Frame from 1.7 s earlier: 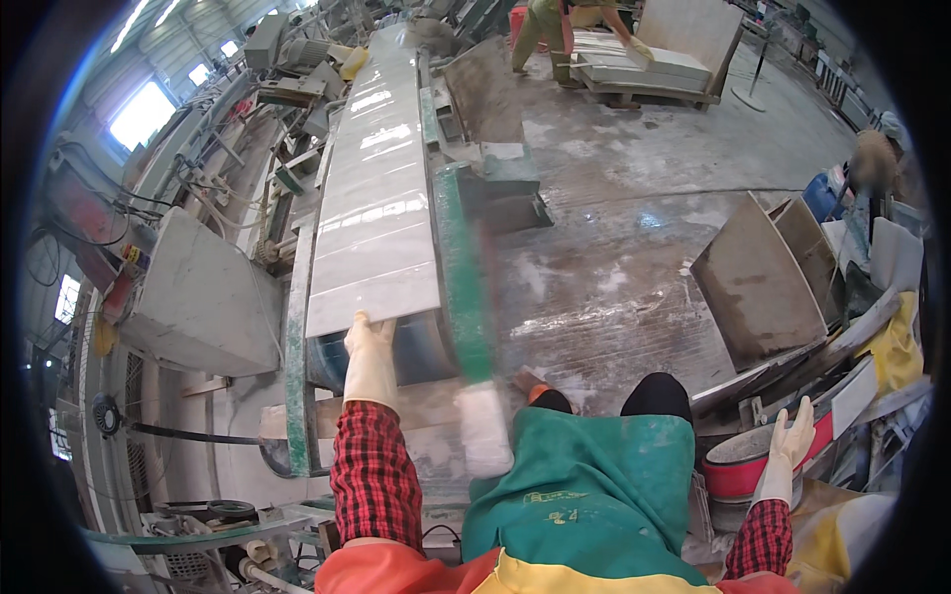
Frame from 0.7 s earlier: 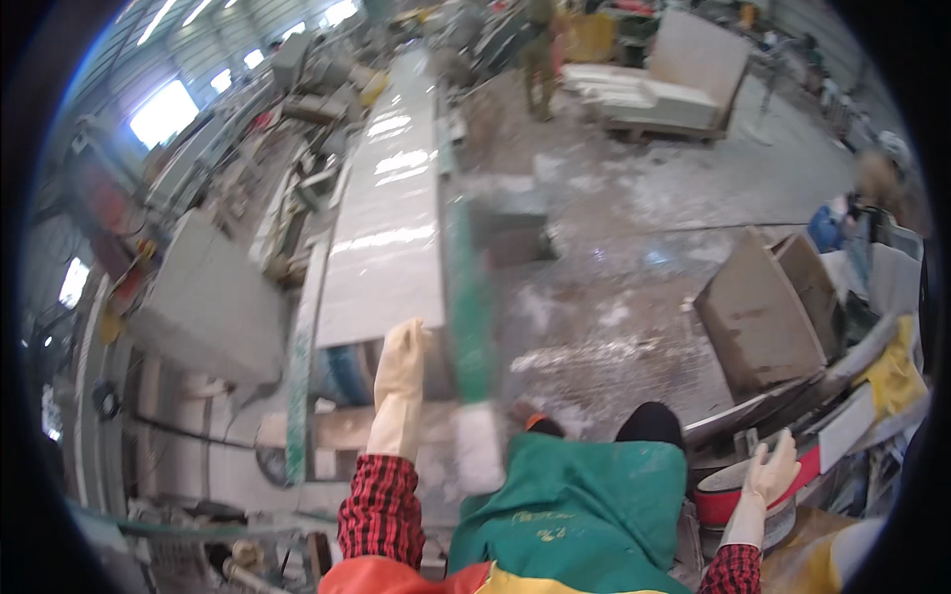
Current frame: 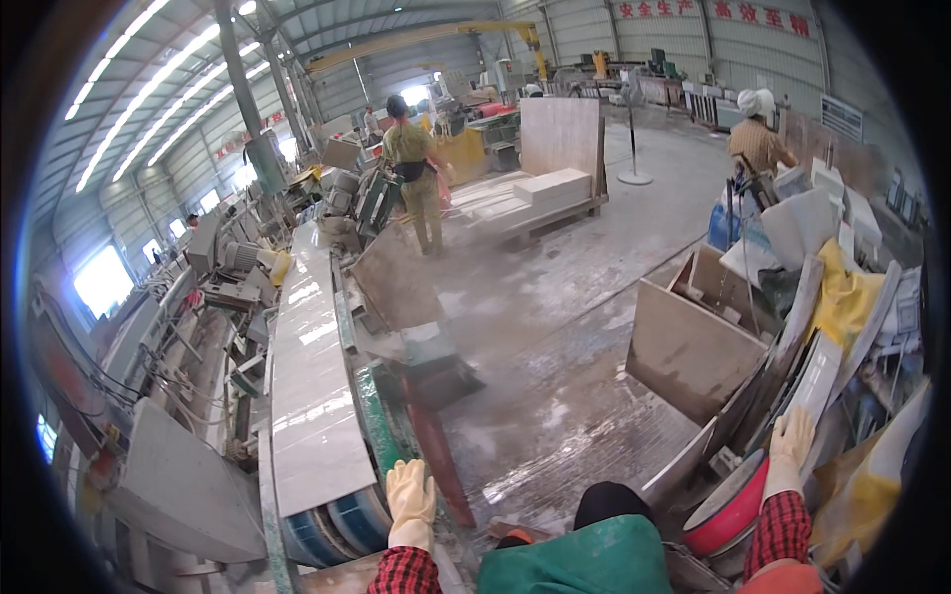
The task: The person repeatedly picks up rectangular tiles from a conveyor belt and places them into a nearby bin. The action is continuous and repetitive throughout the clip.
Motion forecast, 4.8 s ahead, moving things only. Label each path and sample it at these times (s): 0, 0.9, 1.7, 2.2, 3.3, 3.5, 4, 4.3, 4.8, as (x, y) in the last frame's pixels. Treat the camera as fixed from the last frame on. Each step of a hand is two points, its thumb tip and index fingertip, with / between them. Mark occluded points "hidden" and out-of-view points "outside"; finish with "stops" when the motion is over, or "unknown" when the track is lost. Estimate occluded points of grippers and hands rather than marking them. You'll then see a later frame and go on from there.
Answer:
white rectangular stone tile: (810, 395) (810, 395) (810, 395) (810, 395) (810, 395) (810, 395) (810, 395) (810, 395) (776, 449)
right hand: (785, 419)/(802, 406) (791, 412)/(800, 402) (783, 419)/(792, 414) (780, 423)/(788, 417) (771, 435)/(779, 428) (768, 439)/(777, 430) (765, 444)/(771, 439) (763, 446)/(768, 441) (757, 463)/(791, 445)

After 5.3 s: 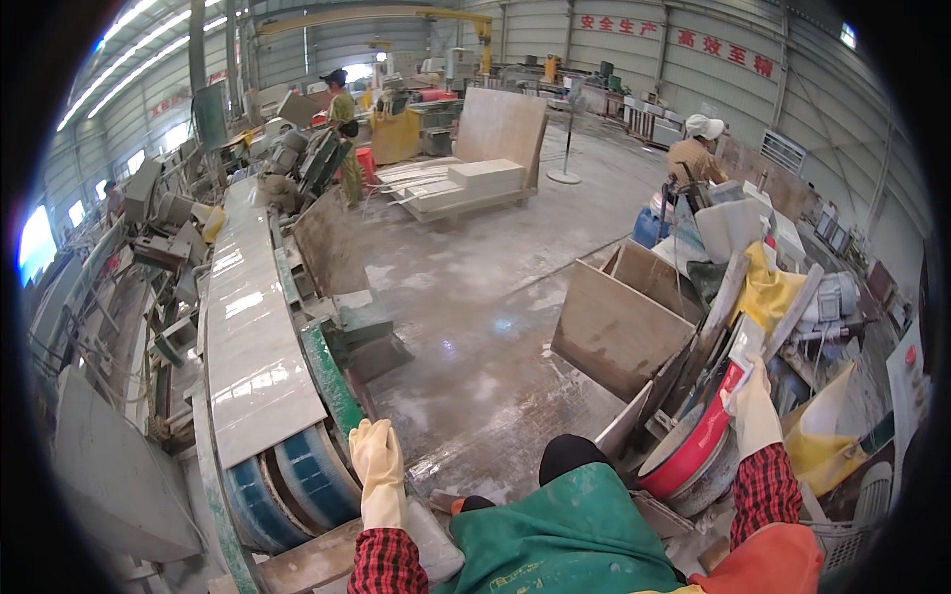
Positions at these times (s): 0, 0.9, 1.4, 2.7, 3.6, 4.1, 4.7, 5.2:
white rectangular stone tile: (743, 374) (306, 441) (277, 468) (278, 454) (278, 454) (281, 462) hidden hidden
left hand: (390, 431)/(389, 425) (310, 458)/(309, 445) (277, 476)/(273, 475) (253, 471)/(265, 472) (255, 466)/(260, 465) (257, 467)/(265, 468) (348, 432)/(323, 415) (371, 434)/(348, 416)
right hand: (750, 353)/(748, 364) (379, 446)/(350, 431) (563, 381)/(555, 353) (690, 405)/(699, 387) (685, 418)/(693, 397) (681, 425)/(691, 402) (710, 382)/(723, 378) (705, 394)/(723, 380)

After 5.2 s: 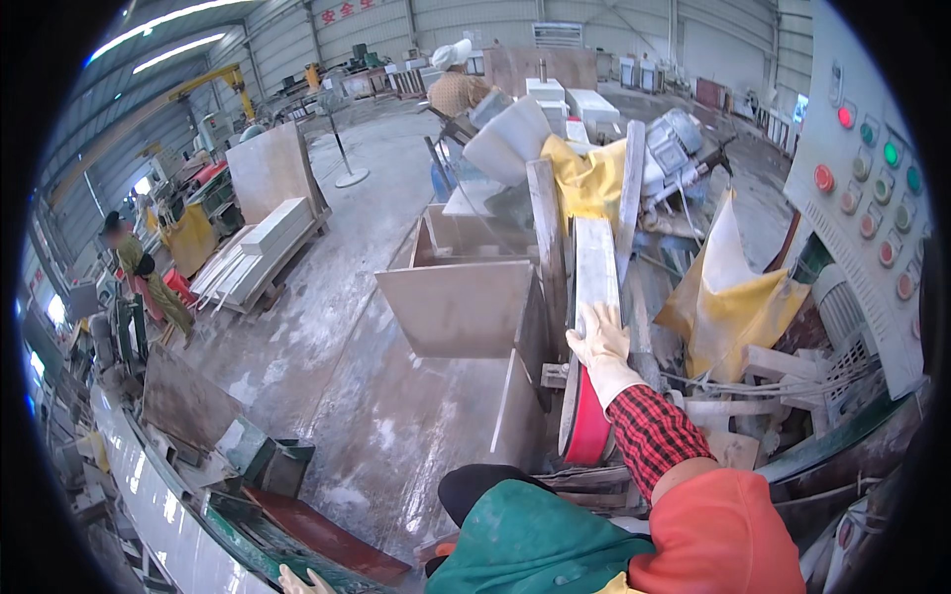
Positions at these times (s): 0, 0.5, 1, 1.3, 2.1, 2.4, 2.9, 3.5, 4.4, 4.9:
white rectangular stone tile: (597, 294) (595, 330) (554, 301) (332, 414) outside outside outside outside outside outside
left hand: (310, 570)/(285, 567) (312, 572)/(286, 565) (310, 573)/(291, 569) (304, 519)/(305, 506) outside outside outside outside (319, 574)/(287, 566) (324, 577)/(293, 568)
right hand: (575, 334)/(587, 308) (576, 373)/(606, 332) (550, 319)/(566, 288) (389, 422)/(372, 377) (416, 407)/(392, 383) (562, 319)/(559, 292) (589, 327)/(592, 308) (587, 337)/(588, 317) (584, 292)/(594, 272) (590, 282)/(600, 272)

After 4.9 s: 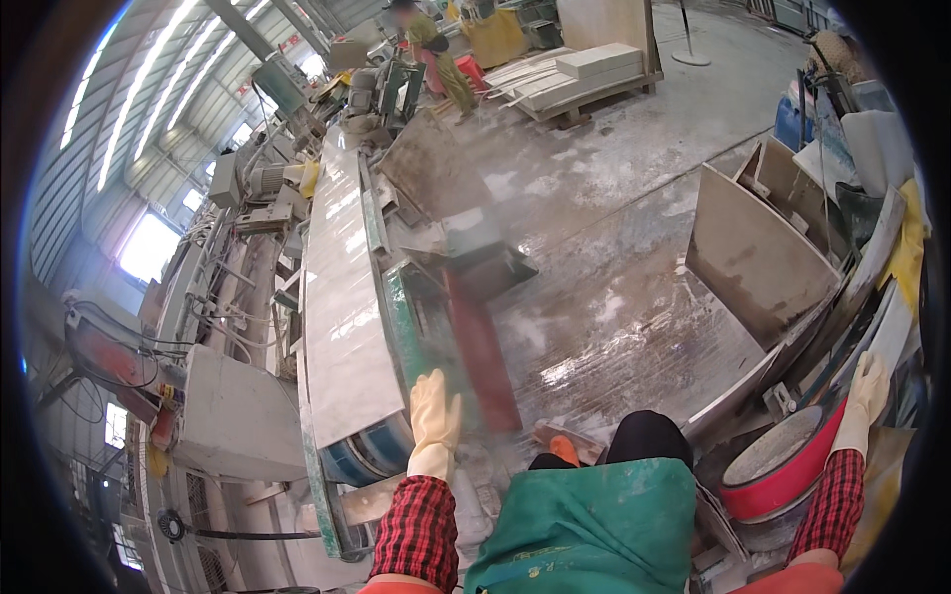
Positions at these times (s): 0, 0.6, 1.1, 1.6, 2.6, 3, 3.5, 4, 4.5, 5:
right hand: (868, 356)/(878, 355) (860, 363)/(874, 352) (856, 367)/(870, 356) (851, 371)/(867, 361) (843, 382)/(857, 374) (839, 386)/(856, 377) (833, 392)/(852, 381) (829, 398)/(848, 386) (824, 403)/(846, 391) (820, 412)/(841, 399)

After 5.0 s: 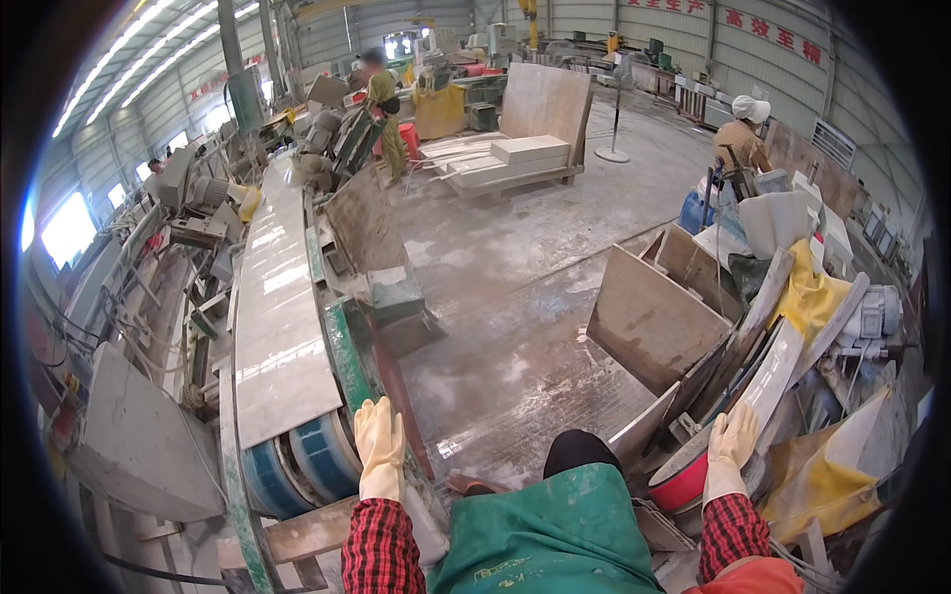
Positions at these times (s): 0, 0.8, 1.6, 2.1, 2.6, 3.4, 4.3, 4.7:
white rectangular stone tile: (758, 398) (764, 394) (562, 314) (298, 439) stops
left hand: (397, 418)/(385, 401) (400, 418)/(387, 404) (464, 364)/(460, 357) (292, 446)/(288, 441) (295, 440)/(294, 440) (285, 441)/(304, 447) (276, 447)/(288, 443) (272, 448)/(281, 444)
right hand: (726, 417)/(743, 403) (726, 417)/(757, 406) (583, 378)/(569, 328) (412, 409)/(382, 384) (687, 390)/(690, 365) (718, 416)/(727, 392) (704, 432)/(713, 413) (700, 437)/(710, 418)

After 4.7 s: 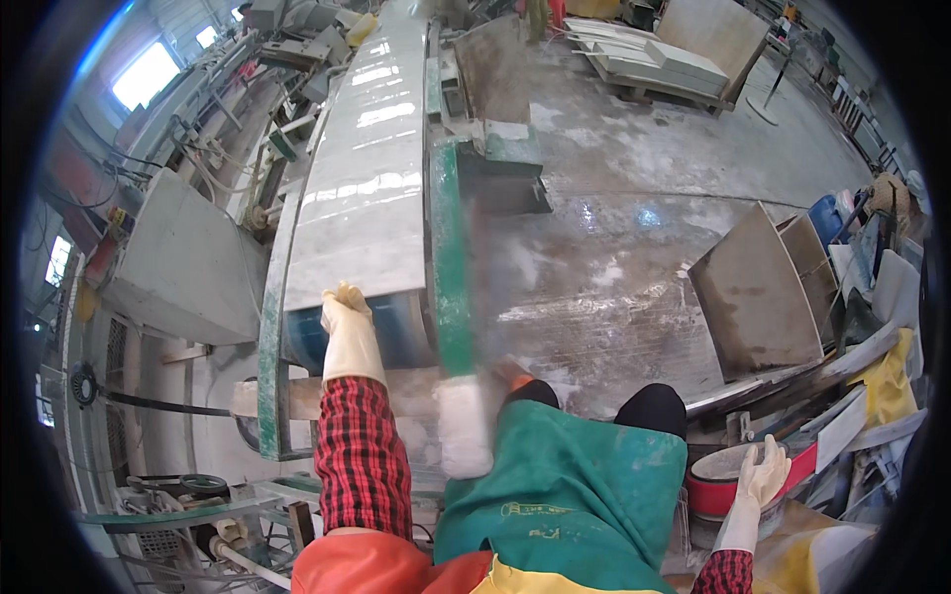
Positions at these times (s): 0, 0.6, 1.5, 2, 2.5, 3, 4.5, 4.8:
white rectangular stone tile: (355, 279) (355, 275) (344, 272) (334, 268) stops
white rectangular stone tile: (841, 431) (841, 431) (841, 431) (841, 431) (841, 431) (828, 446) (372, 293) (347, 302)
left hand: (324, 289)/(336, 286) (330, 289)/(342, 283) (344, 283)/(353, 276) (468, 294)/(448, 259) (471, 293)/(455, 259) (476, 295)/(459, 264) (363, 301)/(367, 285) (334, 310)/(341, 306)
right hand: (755, 451)/(771, 438) (746, 452)/(763, 437) (798, 438)/(820, 431) (806, 435)/(818, 435) (801, 437)/(820, 435) (786, 449)/(811, 453) (469, 328)/(432, 286) (628, 299)/(631, 253)

